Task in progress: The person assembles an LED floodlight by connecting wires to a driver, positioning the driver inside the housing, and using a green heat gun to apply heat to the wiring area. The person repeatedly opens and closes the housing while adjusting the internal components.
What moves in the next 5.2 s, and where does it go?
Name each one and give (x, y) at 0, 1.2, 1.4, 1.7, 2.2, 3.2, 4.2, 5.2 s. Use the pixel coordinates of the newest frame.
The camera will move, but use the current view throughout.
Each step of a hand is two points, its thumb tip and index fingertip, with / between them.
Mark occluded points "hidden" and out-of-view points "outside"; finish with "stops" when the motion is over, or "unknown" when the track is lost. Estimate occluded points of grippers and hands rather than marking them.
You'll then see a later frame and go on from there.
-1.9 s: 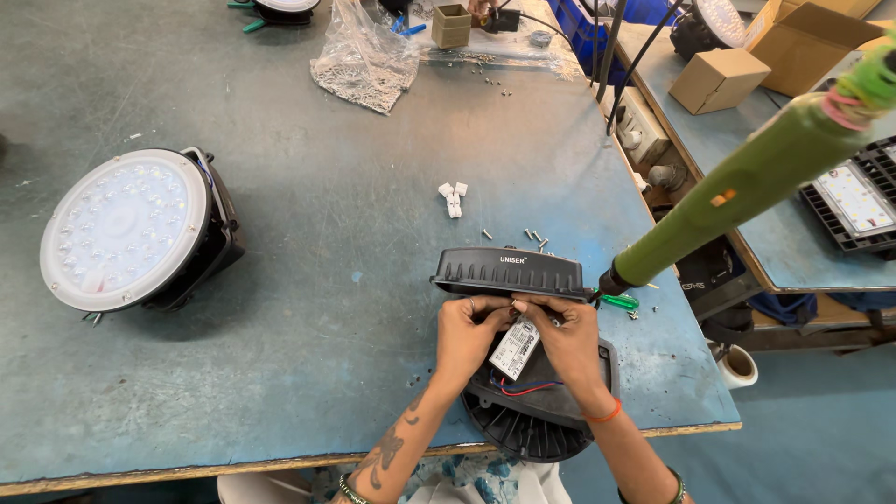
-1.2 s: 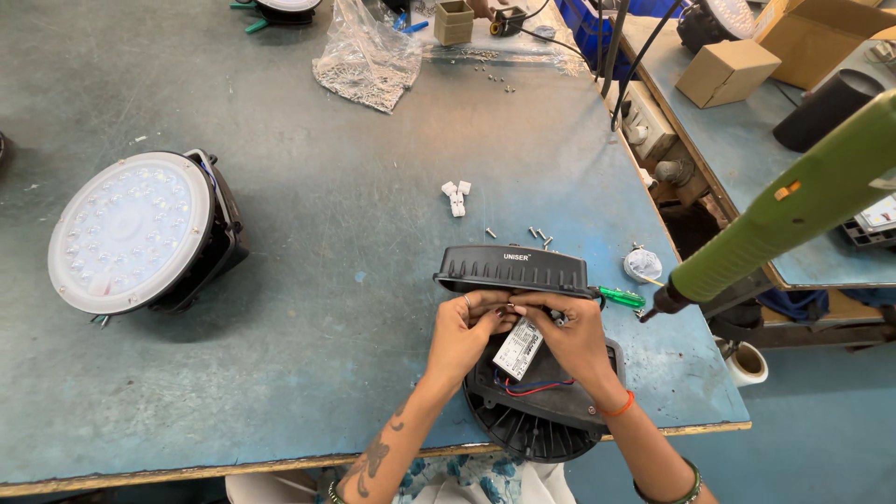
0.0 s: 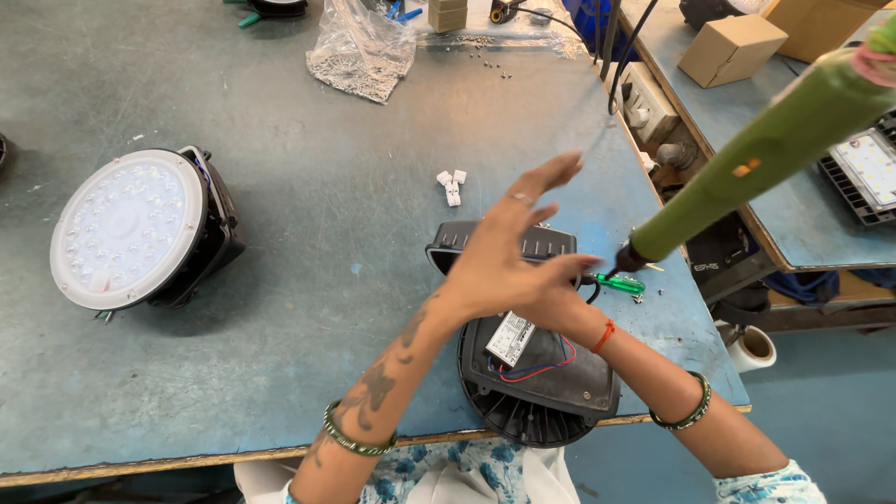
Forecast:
green hanging power tool: (756, 161) (629, 56) (536, 94) (519, 154) (580, 151) (744, 147) (656, 148) (621, 147)
left hand: (588, 266)/(573, 155) (697, 58)/(654, 10) (583, 126)/(543, 54) (545, 195)/(529, 153) (595, 207)/(563, 129) (495, 300)/(492, 280) (485, 309)/(489, 291) (481, 304)/(491, 294)
right hand: (501, 297)/(493, 279) (503, 300)/(494, 302) (500, 301)/(494, 301) (492, 301)/(492, 298) (521, 300)/(510, 291) (719, 172)/(730, 111) (722, 186)/(615, 161) (670, 178)/(601, 151)

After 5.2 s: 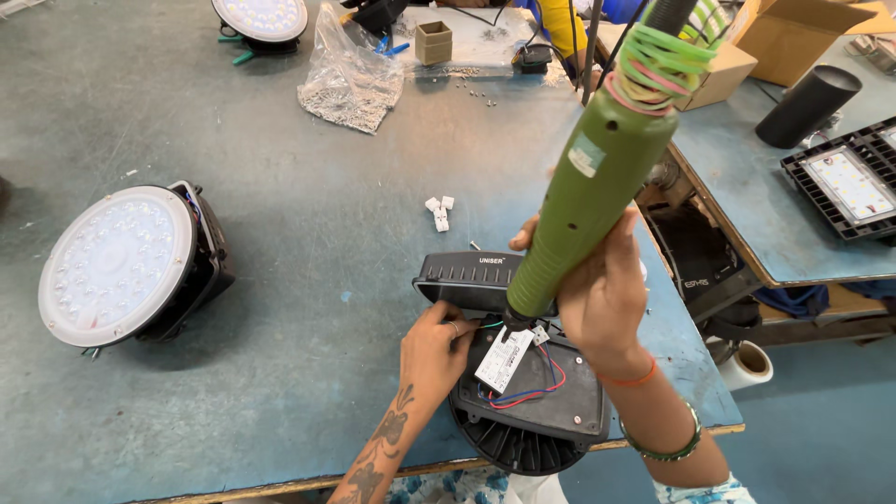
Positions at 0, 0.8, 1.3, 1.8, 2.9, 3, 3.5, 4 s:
green hanging power tool: (588, 189) (682, 262) (617, 210) (607, 243) (563, 241) (560, 241) (563, 241) (570, 239)
right hand: (640, 214)/(575, 187) (668, 330)/(622, 281) (666, 250)/(570, 207) (624, 283)/(557, 239) (562, 276)/(525, 237) (561, 276)/(524, 237) (564, 275)/(526, 238) (574, 278)/(531, 238)

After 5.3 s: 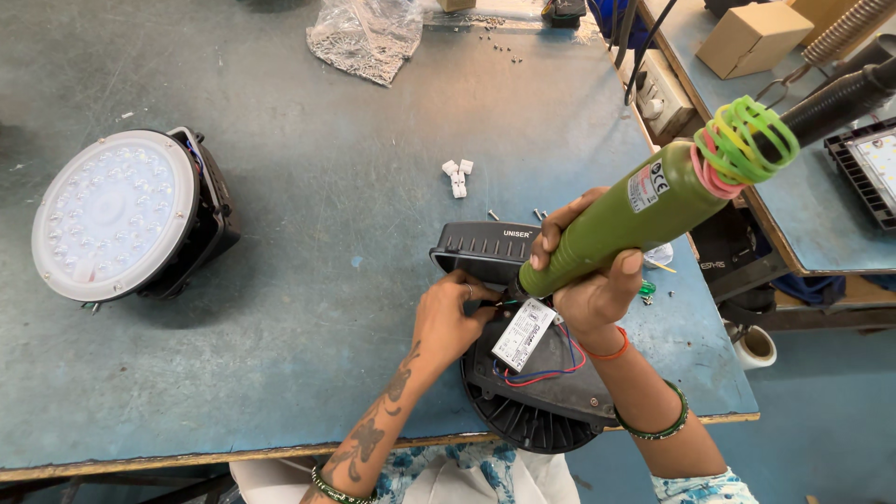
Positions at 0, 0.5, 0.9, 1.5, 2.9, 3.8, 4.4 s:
green hanging power tool: (630, 217) (646, 211) (687, 203) (682, 207) (731, 197) (721, 196) (717, 215)
left hand: (493, 312)/(498, 295) (494, 305)/(498, 293) (500, 303)/(504, 291) (500, 308)/(504, 297) (496, 304)/(505, 294) (513, 298)/(520, 291) (510, 296)/(530, 292)
right hand: (641, 260)/(582, 209) (656, 255)/(589, 209) (712, 249)/(620, 200) (713, 253)/(622, 204) (774, 242)/(666, 198) (776, 241)/(660, 206) (802, 252)/(672, 215)

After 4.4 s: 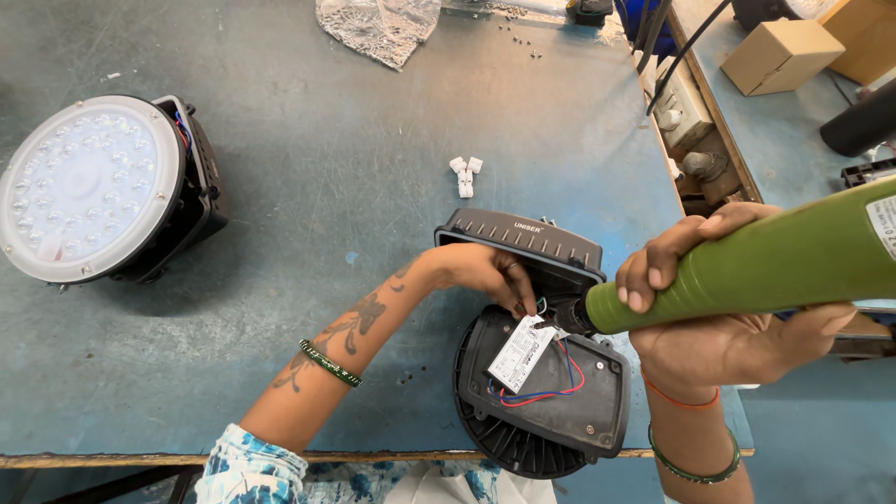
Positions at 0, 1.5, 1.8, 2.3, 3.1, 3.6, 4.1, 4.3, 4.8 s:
green hanging power tool: (756, 266) (816, 263) (807, 262) (824, 262) (858, 257) outside (850, 352) (844, 340) (888, 319)
white LED driver with wires: (522, 353) (541, 362) (546, 363) (551, 361) (561, 364) stops
left hand: (508, 314)/(529, 310) (518, 311)/(520, 285) (521, 311)/(525, 286) (525, 310)/(534, 285) (535, 312)/(543, 285) (542, 306)/(547, 280) (533, 311)/(542, 302) (527, 310)/(538, 303) (517, 319)/(531, 312)
right hand: (856, 325)/(702, 258) (781, 317)/(674, 247) (762, 309)/(659, 239) (749, 313)/(653, 238) (740, 314)/(645, 239) (768, 311)/(645, 241) (769, 313)/(662, 242) (772, 313)/(668, 239) (800, 314)/(691, 239)

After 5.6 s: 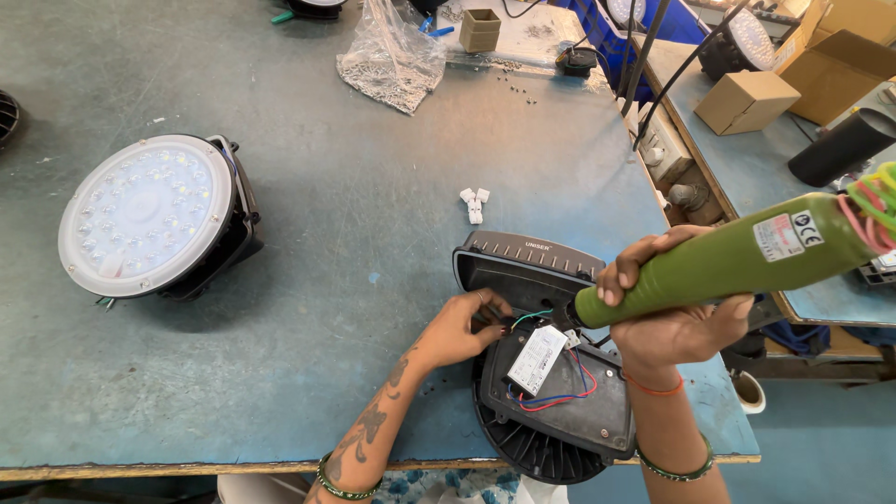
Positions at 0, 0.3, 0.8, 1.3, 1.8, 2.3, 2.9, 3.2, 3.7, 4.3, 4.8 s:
green hanging power tool: (728, 262) (752, 265) (783, 286) (803, 197) stops
left hand: (501, 332)/(505, 316) (505, 329)/(505, 318) (507, 326)/(490, 324) (503, 332)/(507, 312) (500, 346)/(501, 312) (499, 352)/(503, 334) (483, 340)/(481, 333) (444, 338)/(442, 333) (440, 342)/(445, 335) (438, 343)/(441, 332) (444, 338)/(442, 323)
right hand: (757, 299)/(659, 262) (796, 316)/(697, 262) (850, 320)/(791, 286) (540, 322)/(520, 299) (529, 322)/(523, 319) (526, 318)/(512, 299) (558, 418)/(545, 391) (571, 429)/(565, 409) (685, 341)/(684, 330) (673, 332)/(673, 329) (684, 382)/(685, 373)

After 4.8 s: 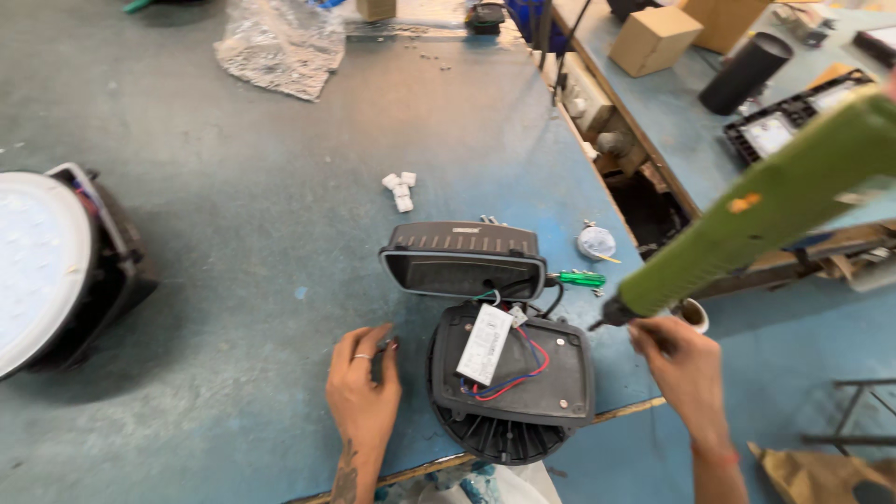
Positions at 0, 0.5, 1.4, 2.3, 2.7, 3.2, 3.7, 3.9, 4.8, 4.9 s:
black UNISER housing cover: (463, 260) (463, 260) (463, 260) (463, 260) (463, 260) (463, 260) (463, 237) (466, 239) (475, 248) (475, 248)
left hand: (390, 343)/(386, 327) (449, 312)/(457, 302) (467, 294)/(478, 307) (469, 294)/(481, 307) (475, 282)/(472, 298) (455, 283)/(458, 279) (428, 290)/(441, 276) (428, 279)/(439, 268) (429, 289)/(434, 281) (433, 290)/(438, 286)
right hand: (636, 334)/(635, 324) (522, 314)/(519, 301) (488, 306)/(483, 294) (484, 306)/(484, 296) (498, 304)/(498, 294) (514, 298)/(511, 286) (508, 251)/(540, 190) (535, 244)/(515, 205) (527, 254)/(531, 241) (525, 278)/(520, 272)

